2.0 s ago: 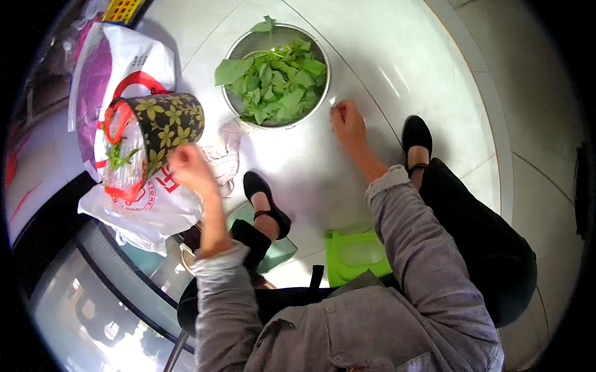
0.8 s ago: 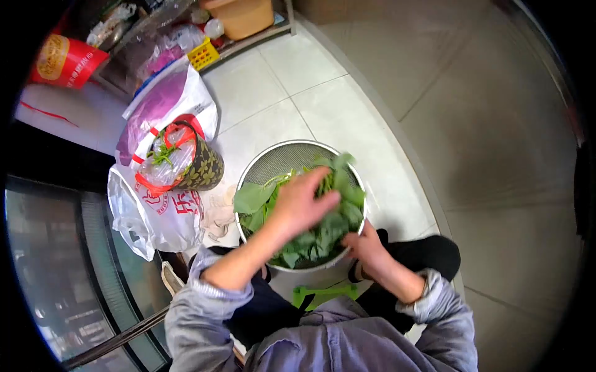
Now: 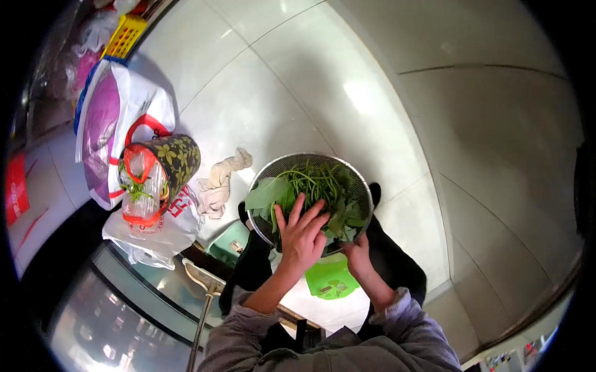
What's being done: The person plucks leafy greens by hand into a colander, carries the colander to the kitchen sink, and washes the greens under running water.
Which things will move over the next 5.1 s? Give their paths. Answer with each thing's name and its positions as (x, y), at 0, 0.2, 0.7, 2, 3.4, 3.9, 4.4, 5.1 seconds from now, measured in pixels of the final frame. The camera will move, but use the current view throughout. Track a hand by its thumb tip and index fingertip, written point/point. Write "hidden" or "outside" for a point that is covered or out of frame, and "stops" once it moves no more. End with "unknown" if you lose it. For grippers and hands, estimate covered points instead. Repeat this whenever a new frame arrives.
steel mesh colander: (310, 205) (318, 221) hidden hidden (562, 265) stops
bunch of leafy greens: (308, 205) (322, 223) hidden hidden (561, 270) stops
left hand: (322, 230)/(325, 218) (341, 245)/(313, 224) unknown
right hand: (340, 244)/(346, 219) (345, 267)/(357, 240) unknown

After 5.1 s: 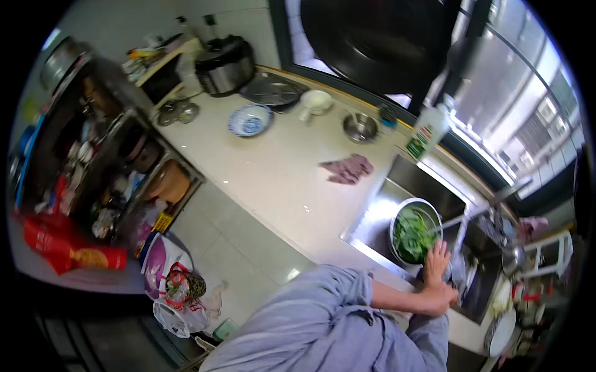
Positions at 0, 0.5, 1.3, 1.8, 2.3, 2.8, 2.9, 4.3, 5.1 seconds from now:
steel mesh colander: (416, 232) (416, 232) (416, 232) (416, 232) (432, 230) (426, 235) (435, 236) (467, 234) (474, 228)
left hand: (444, 300)/(444, 299) (432, 257)/(434, 248) (419, 239)/(423, 216) (423, 241)/(414, 215) (423, 236)/(416, 217) (423, 247)/(421, 219) (423, 244)/(419, 220) (435, 236)/(438, 225) (425, 244)/(426, 232)
right hand: (428, 251)/(430, 244) (432, 250)/(437, 245) (422, 236)/(429, 232) (420, 243)/(426, 236) (439, 244)/(447, 235) (445, 240)/(447, 231) (452, 238)/(454, 225) (474, 243)/(479, 226) (480, 232)/(485, 220)

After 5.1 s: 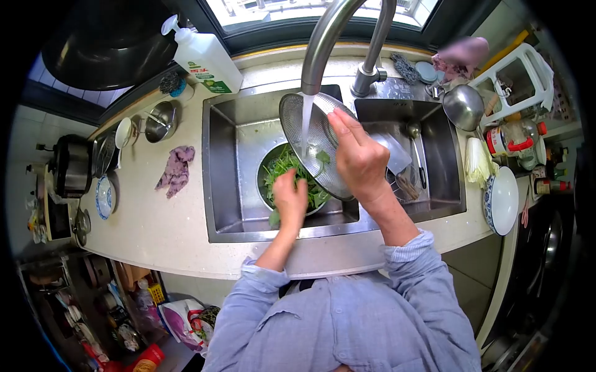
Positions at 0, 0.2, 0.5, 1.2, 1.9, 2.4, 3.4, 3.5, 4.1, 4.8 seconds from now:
steel mesh colander: (319, 145) (306, 150) (328, 147) (287, 160) (208, 163) (144, 204) (139, 208) stops
bunch of leafy greens: (292, 181) (280, 183) (297, 187) (297, 187) (291, 182) (282, 174) (298, 169) (293, 171) (290, 159) (295, 175)
left hand: (300, 182)/(291, 169) (314, 173)/(311, 167) (279, 178)/(282, 176) (247, 191)/(244, 176) (180, 205)/(169, 191) (156, 236)/(156, 235) (293, 164)/(284, 155) (280, 164)/(269, 152) (292, 179)/(285, 163) (286, 145)/(285, 144)
right hand: (344, 135)/(335, 116) (336, 142)/(319, 124) (344, 140)/(338, 122) (343, 164)/(345, 149) (284, 189)/(297, 167) (299, 169)/(288, 163) (306, 160)/(304, 162) (310, 161)/(310, 161) (296, 182)/(296, 162) (304, 174)/(310, 159)

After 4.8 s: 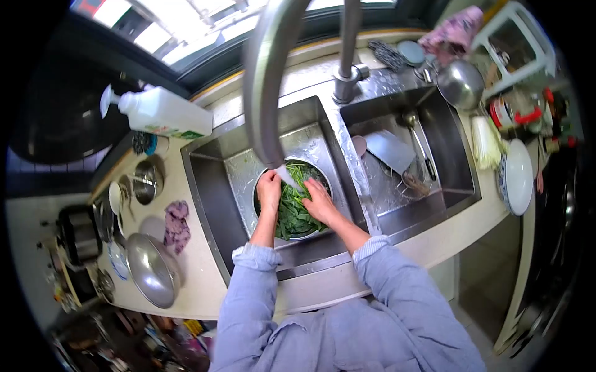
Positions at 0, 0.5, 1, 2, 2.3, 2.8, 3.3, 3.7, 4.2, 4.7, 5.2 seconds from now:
bunch of leafy greens: (295, 205) (298, 203) (294, 201) (296, 201) (299, 202) (303, 197) (280, 192) (257, 202) (254, 207) (291, 197) (302, 198)
deep steel basin: (292, 199) (292, 199) (292, 199) (292, 199) (292, 199) (294, 198) (268, 199) (254, 205) (252, 210) (295, 197) (295, 195)
left hand: (278, 174)/(278, 172) (278, 195)/(279, 190) (280, 178)/(274, 178) (293, 212)/(272, 194) (289, 203)/(278, 186) (296, 186)/(277, 182) (286, 180)/(278, 177) (266, 188)/(272, 183) (260, 197)/(261, 192) (318, 205)/(287, 182) (285, 198)/(276, 175)
right hand: (304, 200)/(307, 182) (305, 202)/(304, 184) (308, 202)/(304, 186) (308, 205)/(305, 189) (313, 193)/(310, 179) (331, 194)/(329, 184) (299, 197)/(304, 171) (273, 208)/(265, 177) (274, 209)/(269, 182) (332, 201)/(339, 191) (331, 200)/(339, 189)

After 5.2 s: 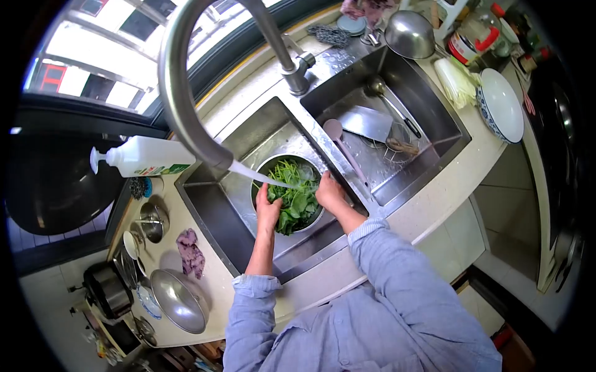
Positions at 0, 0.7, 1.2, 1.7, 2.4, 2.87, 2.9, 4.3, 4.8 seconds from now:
bunch of leafy greens: (293, 194) (288, 187) (291, 191) (292, 203) (288, 205) (297, 207) (297, 206) (289, 215) (300, 209)
deep steel basin: (289, 193) (287, 190) (288, 191) (290, 204) (288, 204) (297, 206) (298, 206) (285, 216) (269, 224)
left hand: (279, 199)/(265, 180) (310, 210)/(299, 186) (268, 207)/(258, 199) (288, 235)/(288, 233) (283, 240)/(280, 235) (285, 240)/(282, 233) (286, 240)/(282, 233) (295, 201)/(273, 191) (280, 212)/(293, 198)
right hand: (323, 188)/(329, 175) (323, 185)/(326, 178) (322, 191)/(322, 180) (327, 201)/(324, 182) (296, 45)/(301, 43) (284, 41)/(280, 47) (289, 42)/(283, 49) (309, 246)/(302, 200) (288, 267)/(259, 232)

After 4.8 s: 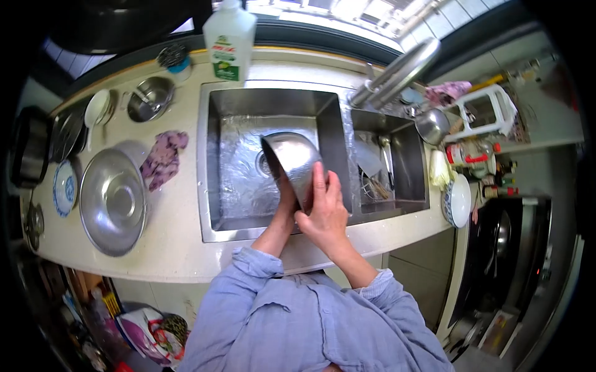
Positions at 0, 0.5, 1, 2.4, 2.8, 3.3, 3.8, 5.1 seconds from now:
bunch of leafy greens: (326, 175) (340, 175) (399, 164) (379, 152) (378, 153) (363, 156) stops
deep steel basin: (293, 171) (333, 173) (398, 162) (371, 153) stops
left hand: (296, 170)/(309, 167) (332, 172)/(312, 156) (385, 180)/(374, 173) (363, 169)/(354, 164) (376, 160)/(365, 147) (356, 149)/(348, 143) (370, 146)/(361, 140) (361, 150)/(353, 139)
right hand: (305, 212)/(322, 163) (370, 195)/(372, 169) (422, 184)/(417, 170) (387, 157)/(385, 150) (370, 164)/(372, 147) (371, 154)/(373, 145) (370, 143)/(367, 145) (371, 149)/(374, 143)

